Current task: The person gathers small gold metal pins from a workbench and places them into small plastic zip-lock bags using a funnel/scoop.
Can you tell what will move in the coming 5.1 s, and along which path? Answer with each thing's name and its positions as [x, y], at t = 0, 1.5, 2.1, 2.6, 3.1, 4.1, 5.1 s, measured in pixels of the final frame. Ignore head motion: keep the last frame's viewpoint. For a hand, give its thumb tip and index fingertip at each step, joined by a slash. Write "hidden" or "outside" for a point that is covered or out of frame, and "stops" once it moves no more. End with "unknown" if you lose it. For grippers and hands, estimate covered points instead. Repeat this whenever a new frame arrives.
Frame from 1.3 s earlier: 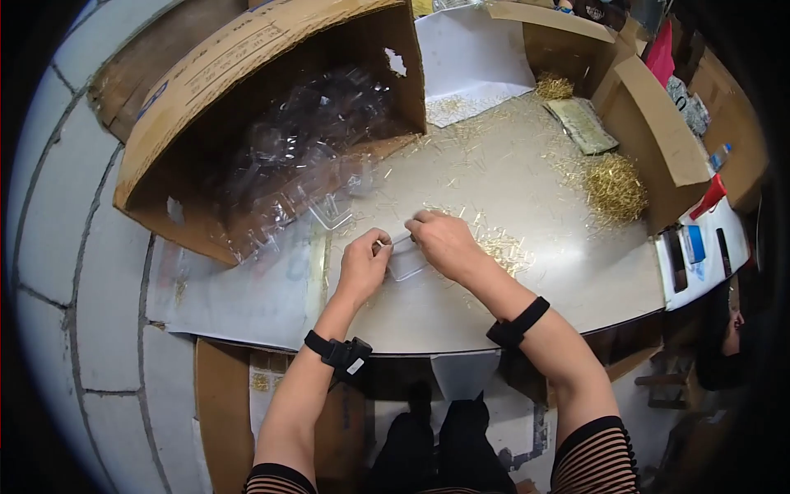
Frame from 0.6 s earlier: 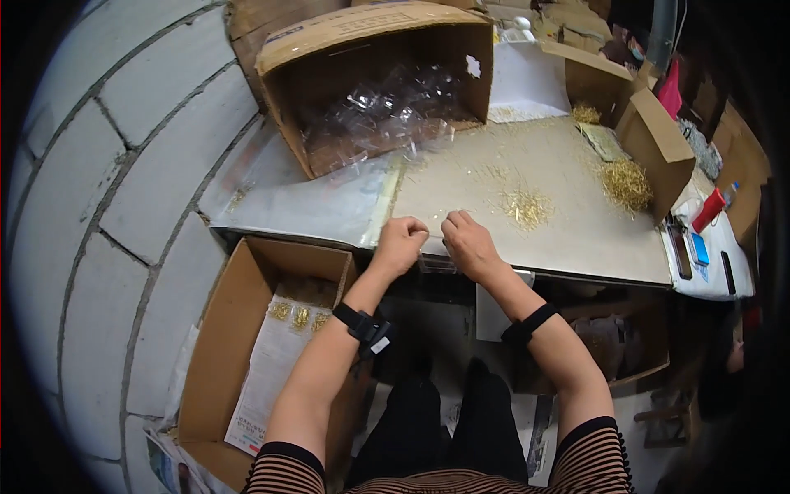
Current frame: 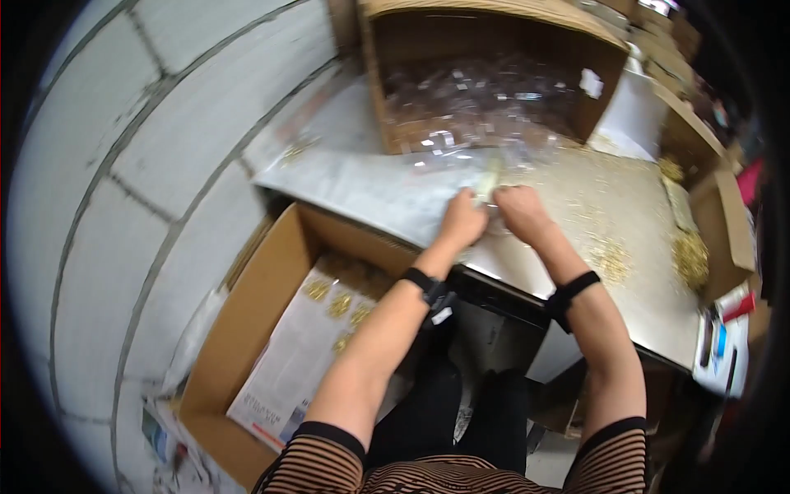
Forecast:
clear plastic tray: [489, 212] [516, 389] [522, 388] [508, 391] [515, 406] [489, 386] [517, 388]
bunch of gold pins: [609, 258] [606, 288] [524, 371] [504, 392] [511, 404] [488, 387] [515, 388]
left hand: [485, 205]/[477, 200] [514, 362]/[523, 368] [521, 358]/[533, 366] [508, 367]/[519, 378] [513, 386]/[519, 391] [489, 377]/[494, 373] [517, 363]/[526, 368]
right hand: [506, 206]/[505, 206] [625, 276]/[633, 259] [597, 388]/[600, 373] [534, 406]/[539, 388] [534, 419]/[540, 398] [571, 265]/[582, 240] [562, 253]/[562, 232]

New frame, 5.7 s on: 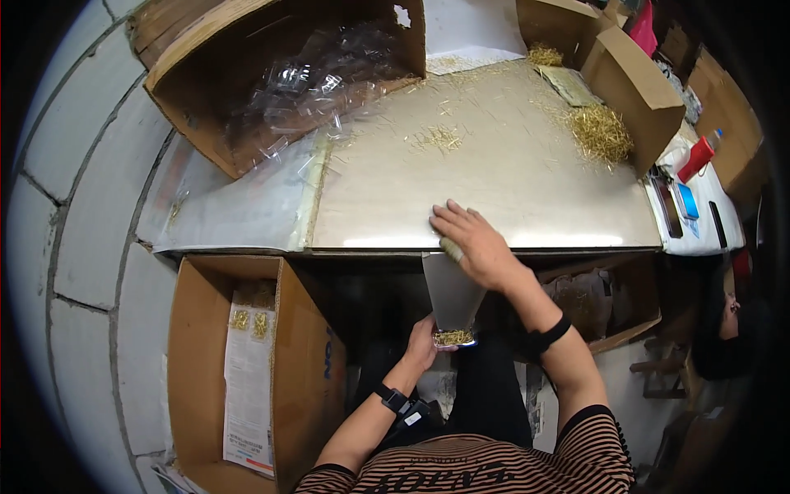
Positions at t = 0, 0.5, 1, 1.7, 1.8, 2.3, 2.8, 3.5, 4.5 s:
clear plastic tray: [453, 337] [450, 354] [452, 370] [450, 359] [453, 357] [294, 335] [254, 354] [266, 350] hidden
bunch of gold pins: [453, 337] [449, 355] [451, 372] [447, 363] [452, 358] [292, 337] [254, 354] [266, 350] hidden
left hand: [435, 313]/[452, 313] [433, 331]/[453, 339] [439, 337]/[459, 347] [435, 340]/[448, 335] [436, 337]/[450, 331] [270, 304]/[292, 306] [248, 355]/[251, 349] [279, 348]/[254, 348] [263, 245]/[265, 232]
right hand: [447, 243]/[435, 218] [506, 347]/[498, 335] [461, 361]/[451, 338] [463, 385]/[460, 356] [469, 378]/[469, 350] [470, 364]/[466, 335] [460, 324]/[452, 301] [441, 329]/[421, 310] [519, 109]/[526, 107]

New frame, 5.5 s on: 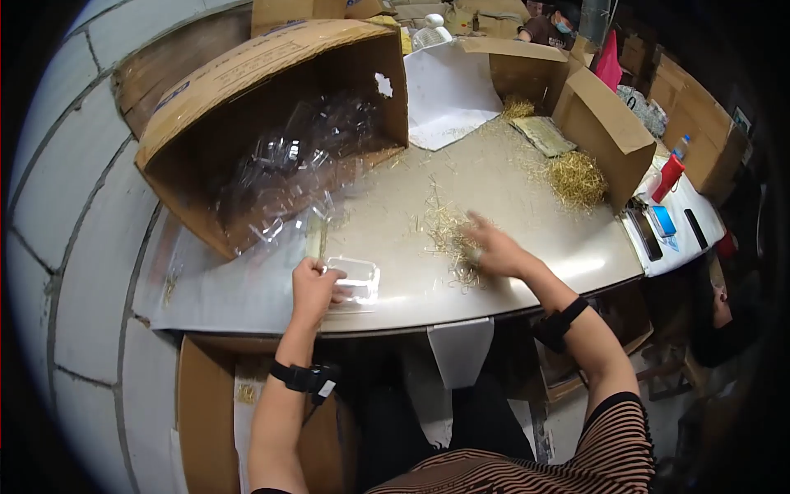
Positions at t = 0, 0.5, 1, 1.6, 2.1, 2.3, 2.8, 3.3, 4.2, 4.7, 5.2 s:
clear plastic tray: [352, 280] [412, 376] [440, 403] [459, 393] [455, 399] [454, 406] [455, 413] [449, 416] [419, 417] [443, 399] [454, 396]
bunch of gold pins: [454, 241] [474, 239] [465, 273] [458, 374] [454, 398] [454, 406] [447, 422] [441, 421] [418, 419] [442, 397] [454, 394]
left hand: [334, 272]/[331, 269] [397, 376]/[402, 359] [421, 387]/[434, 384] [436, 371]/[457, 370] [434, 379]/[454, 379] [435, 389]/[450, 388] [439, 400]/[450, 397] [435, 401]/[447, 398] [408, 409]/[414, 403] [429, 383]/[440, 383] [436, 376]/[450, 376]
right hand: [465, 251]/[460, 224] [467, 247]/[480, 218] [465, 283]/[475, 250] [511, 370]/[505, 345] [500, 397]/[488, 383] [478, 412]/[470, 388] [465, 435]/[450, 413] [460, 439]/[448, 417] [474, 336]/[482, 302] [453, 288]/[443, 269] [455, 291]/[441, 269]

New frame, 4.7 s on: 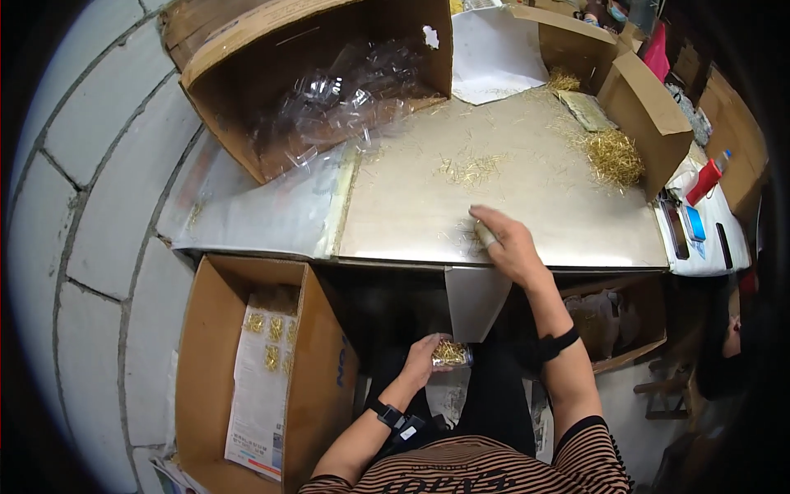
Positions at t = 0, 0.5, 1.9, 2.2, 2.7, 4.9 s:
clear plastic tray: [451, 354] [462, 353] [446, 364] [412, 341] [392, 330] hidden
bunch of gold pins: [449, 352] [463, 352] [443, 368] [410, 342] [390, 331] hidden
left hand: [439, 335]/[450, 338] [447, 329]/[462, 332] [437, 337]/[451, 334] [402, 308]/[421, 315] [383, 302]/[402, 302] [333, 176]/[328, 182]
right hand: [476, 232]/[469, 212] [477, 235]/[466, 212] [468, 367]/[458, 336] [432, 354]/[425, 329] [420, 323]/[412, 290] [481, 145]/[501, 134]

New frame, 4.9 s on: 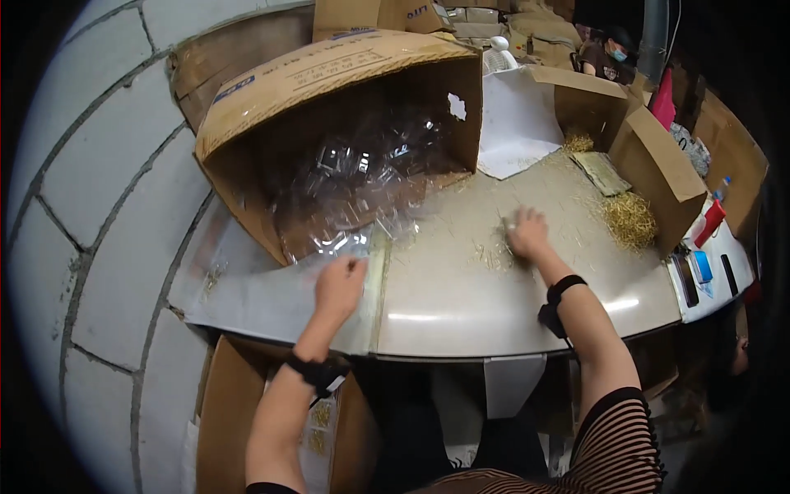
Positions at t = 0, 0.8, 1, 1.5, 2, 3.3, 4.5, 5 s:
clear plastic tray: hidden [385, 224] [397, 237] [403, 233] [436, 310] [493, 422] [480, 448] [470, 434]
bunch of gold pins: [499, 252] [506, 296] [508, 308] [515, 299] [515, 292] [487, 414] [476, 442] [467, 427]
left hand: [363, 263]/[356, 267] [383, 254]/[391, 232] [397, 281]/[402, 264] [410, 254]/[401, 215] [408, 288]/[437, 283] [477, 401]/[499, 403] [475, 435]/[484, 428] [455, 417]/[467, 414]
right hand: [504, 221]/[522, 207] [471, 285]/[459, 261] [509, 297]/[499, 273] [561, 260]/[569, 240] [518, 280]/[526, 251] [552, 419]/[542, 405] [497, 442]/[491, 428] [485, 441]/[481, 415]

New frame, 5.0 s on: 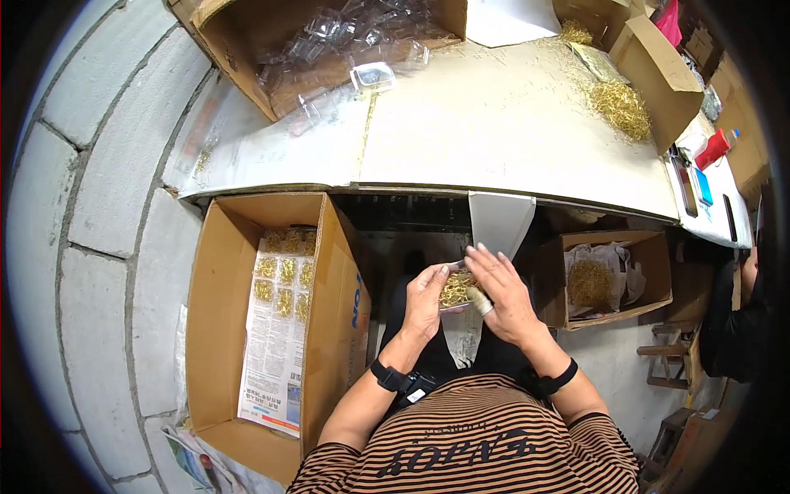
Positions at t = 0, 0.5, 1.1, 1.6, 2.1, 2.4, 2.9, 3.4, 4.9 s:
clear plastic tray: [458, 288] [458, 277] [417, 264] [423, 252] [430, 265] [428, 263] [432, 302] [471, 293] [417, 261]
bunch of gold pins: [457, 289] [455, 281] [414, 271] [422, 259] [423, 279] [422, 271] [432, 306] [471, 297] [406, 264]
left hand: [442, 267]/[456, 268] [451, 267]/[457, 255] [408, 262]/[411, 248] [420, 258]/[417, 237] [406, 254]/[423, 248] [417, 261]/[420, 245] [423, 293]/[430, 286] [459, 275]/[471, 277] [391, 238]/[412, 236]
right hand: [473, 297]/[468, 260] [474, 279]/[470, 243] [537, 118]/[538, 101] [507, 151]/[499, 132] [441, 295]/[422, 262] [431, 288]/[425, 256] [439, 188]/[434, 164] [495, 205]/[493, 179] [430, 293]/[418, 257]

